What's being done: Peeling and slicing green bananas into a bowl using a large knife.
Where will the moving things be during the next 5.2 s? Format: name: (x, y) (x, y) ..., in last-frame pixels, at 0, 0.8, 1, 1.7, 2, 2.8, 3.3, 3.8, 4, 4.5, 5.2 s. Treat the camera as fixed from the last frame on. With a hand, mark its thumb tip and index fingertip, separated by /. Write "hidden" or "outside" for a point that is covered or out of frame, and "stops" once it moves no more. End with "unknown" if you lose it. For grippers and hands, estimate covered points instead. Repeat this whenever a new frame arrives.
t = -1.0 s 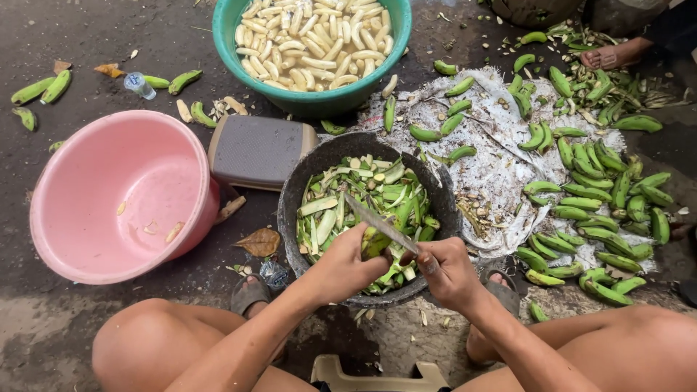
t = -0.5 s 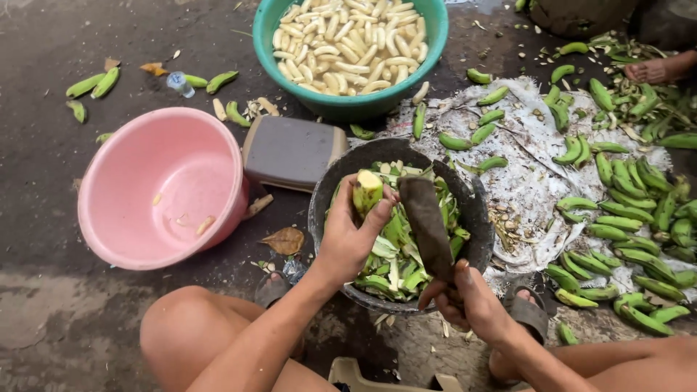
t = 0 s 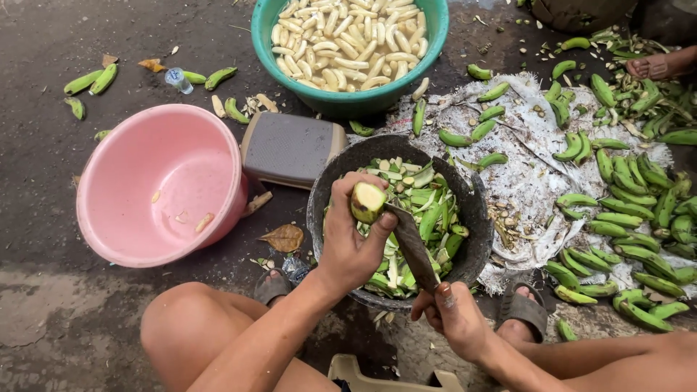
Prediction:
large knife: (413, 248) (421, 233) (420, 228) (509, 173) (501, 172) (388, 256) (436, 219) (397, 274) (386, 279) (415, 212) (420, 258)
green banana: (367, 203) (387, 209) (377, 197) hidden hidden hidden (384, 214) (411, 246) (410, 247) (383, 264) (371, 215)
left hand: (388, 216)/(377, 186) (404, 223)/(408, 195) (403, 209)/(410, 190) (375, 284)/(380, 277) (386, 275)/(386, 270) (407, 272)/(409, 259) (382, 221)/(370, 215) (383, 244)/(400, 252) (389, 251)/(388, 261) (406, 249)/(401, 241) (394, 227)/(386, 202)
right hand: (443, 286)/(412, 322) (458, 250)/(448, 285) (465, 245)/(444, 294) (539, 225)/(467, 262) (532, 223)/(464, 262) (426, 273)/(453, 293) (467, 262)/(434, 292) (445, 296)/(465, 302) (439, 298)/(463, 302) (444, 236)/(441, 280) (460, 295)/(419, 333)

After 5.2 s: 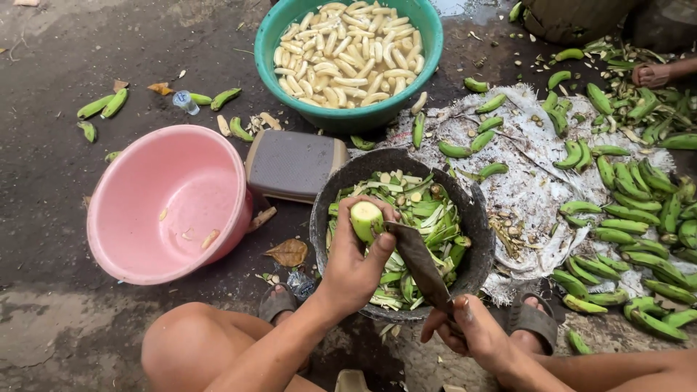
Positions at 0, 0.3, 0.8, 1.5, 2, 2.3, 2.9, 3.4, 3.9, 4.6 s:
large knife: (419, 265) (416, 270) (410, 256) (411, 247) (415, 244) (412, 236) (450, 221) (424, 241) (412, 257) (426, 247)
green banana: (367, 222) (367, 231) (369, 225) (371, 223) (377, 224) (375, 221) (359, 205) (368, 211) (367, 224) (379, 229)
left hand: (389, 233)/(382, 210) (389, 241)/(379, 216) (377, 230)/(389, 215) (367, 216)/(383, 208) (366, 213)/(385, 206) (362, 214)/(375, 196) (349, 183)/(352, 164) (365, 199)/(368, 186) (392, 230)/(382, 210) (386, 233)/(398, 214)
right hand: (460, 300)/(422, 340) (448, 301)/(423, 339) (446, 287)/(447, 316) (446, 272)/(440, 308) (452, 265)/(448, 305) (452, 262)/(434, 317) (481, 263)/(431, 304) (463, 281)/(424, 322) (446, 292)/(424, 328) (469, 270)/(453, 300)

